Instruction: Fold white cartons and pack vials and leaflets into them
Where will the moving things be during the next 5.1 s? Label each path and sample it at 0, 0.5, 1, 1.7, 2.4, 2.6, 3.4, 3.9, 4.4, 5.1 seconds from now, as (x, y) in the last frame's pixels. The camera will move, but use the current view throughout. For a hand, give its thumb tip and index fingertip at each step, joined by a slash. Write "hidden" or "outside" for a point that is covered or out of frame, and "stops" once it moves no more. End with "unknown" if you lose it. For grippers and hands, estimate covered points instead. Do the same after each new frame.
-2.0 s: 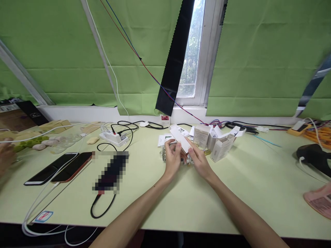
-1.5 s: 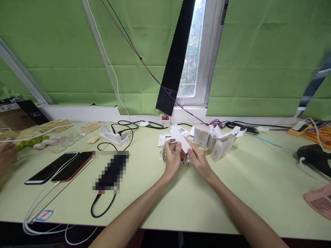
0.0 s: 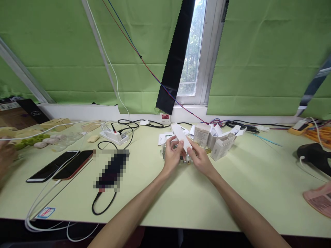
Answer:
plain white cardboard insert: (182, 138) (182, 137) (183, 138) (186, 138) (190, 139) stops
left hand: (182, 140)/(177, 137) (184, 139)/(181, 137) (185, 140)/(177, 134) (191, 147)/(179, 132) (192, 151)/(181, 134) stops
right hand: (188, 147)/(184, 135) (187, 147)/(185, 135) (187, 148)/(184, 137) (190, 146)/(195, 131) (193, 146)/(194, 141) (193, 145)/(195, 143) (196, 144)/(195, 146) (195, 145)/(194, 144) (195, 144)/(195, 143) (195, 143)/(197, 147)

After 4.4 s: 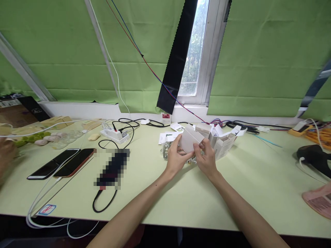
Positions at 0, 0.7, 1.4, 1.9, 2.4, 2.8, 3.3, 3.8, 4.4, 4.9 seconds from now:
plain white cardboard insert: (190, 138) (191, 139) (189, 138) (190, 137) (192, 136) (193, 135) (195, 134) (200, 133) stops
white carton with printed text: (167, 137) (167, 137) (167, 137) (167, 137) (167, 137) (167, 137) (167, 137) (167, 137) (167, 137) (176, 136)
left hand: (194, 151)/(183, 134) (195, 151)/(183, 134) (192, 149)/(181, 132) (190, 149)/(181, 131) (192, 149)/(181, 131) (192, 149)/(180, 131) (185, 144)/(183, 144) (196, 157)/(192, 165) (163, 134)/(164, 138) (160, 133)/(165, 144)
right hand: (196, 144)/(196, 143) (196, 143)/(198, 146) (196, 143)/(197, 150) (196, 143)/(195, 147) (198, 141)/(196, 143) (200, 139)/(198, 141) (203, 138)/(201, 141) (207, 139)/(205, 144) (208, 139)/(206, 142) (207, 139)/(205, 142)

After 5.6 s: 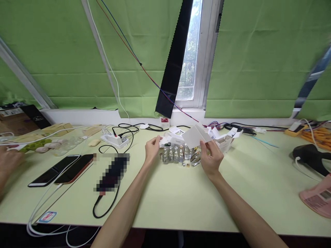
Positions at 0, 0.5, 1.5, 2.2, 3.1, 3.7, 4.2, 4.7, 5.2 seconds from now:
plain white cardboard insert: (196, 136) (196, 137) (196, 136) (197, 136) (201, 132) (195, 135) (191, 139) (191, 143) (192, 144)
white carton with printed text: (169, 140) (161, 138) (164, 134) (170, 148) (185, 167) (191, 168) stops
left hand: (160, 136)/(163, 140) (160, 136)/(158, 132) (155, 131)/(153, 128) (158, 135)/(168, 132) (180, 157)/(188, 148) (181, 160)/(190, 151) (180, 162)/(186, 154) unknown
right hand: (203, 142)/(201, 146) (202, 142)/(201, 147) (203, 142)/(201, 146) (204, 141)/(202, 143) (210, 135)/(207, 139) (206, 135)/(204, 134) (203, 138)/(200, 135) stops

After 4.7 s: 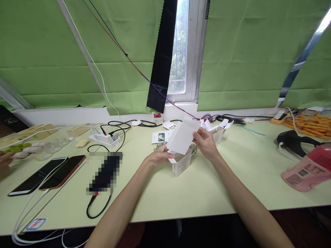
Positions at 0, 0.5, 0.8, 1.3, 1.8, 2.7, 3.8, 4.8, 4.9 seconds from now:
plain white cardboard insert: (183, 136) (185, 138) (185, 139) (185, 141) stops

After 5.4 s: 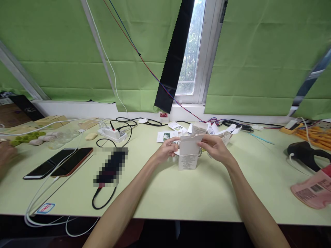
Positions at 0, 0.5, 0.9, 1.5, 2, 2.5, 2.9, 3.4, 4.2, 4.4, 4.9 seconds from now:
left hand: (179, 150)/(183, 141) (177, 138)/(184, 142) (179, 140)/(182, 146) (180, 143)/(184, 146) (181, 145)/(185, 145) (182, 146)/(185, 146) (183, 146)/(185, 147) (184, 149)/(186, 147) (185, 152)/(187, 148) stops
right hand: (197, 142)/(192, 140) (196, 143)/(191, 144) (196, 145)/(189, 144) (196, 147)/(189, 145) (195, 149)/(191, 148) (196, 150)/(189, 149) (196, 150)/(188, 149) (195, 151)/(188, 151) (195, 153)/(188, 153) stops

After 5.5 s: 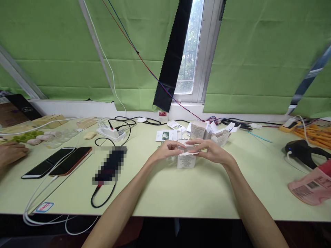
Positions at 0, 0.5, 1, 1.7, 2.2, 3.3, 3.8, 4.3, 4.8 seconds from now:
left hand: (184, 151)/(186, 150) (184, 152)/(186, 150) (184, 152)/(186, 149) (185, 153)/(183, 153) (184, 150)/(182, 152) (184, 149)/(179, 153) stops

